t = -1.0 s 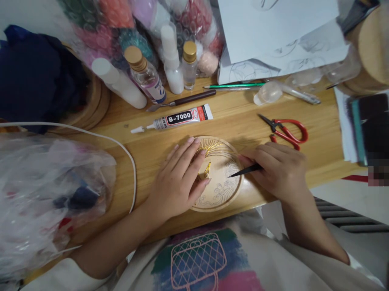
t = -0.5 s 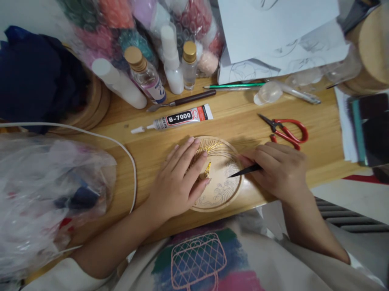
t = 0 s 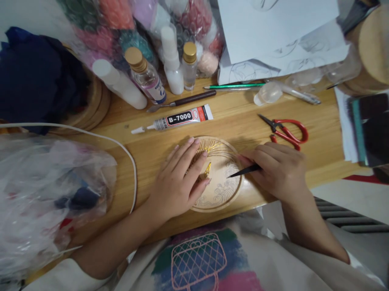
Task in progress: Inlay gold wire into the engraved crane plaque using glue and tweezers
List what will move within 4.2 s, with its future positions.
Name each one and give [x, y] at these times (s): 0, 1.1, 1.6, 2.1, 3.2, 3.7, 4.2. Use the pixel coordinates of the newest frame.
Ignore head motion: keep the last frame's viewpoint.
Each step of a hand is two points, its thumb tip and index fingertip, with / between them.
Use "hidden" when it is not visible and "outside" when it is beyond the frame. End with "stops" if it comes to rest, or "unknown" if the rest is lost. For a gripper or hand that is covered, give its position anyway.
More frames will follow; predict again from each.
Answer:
black tweezers: [250, 169] [259, 155] [348, 159] [284, 165] [237, 164] [236, 170] [236, 170]
right hand: [239, 154]/[245, 163] [242, 160]/[244, 150] [341, 139]/[286, 132] [243, 164]/[239, 146] [219, 162]/[215, 158] [218, 165]/[214, 160] [220, 166]/[213, 161]

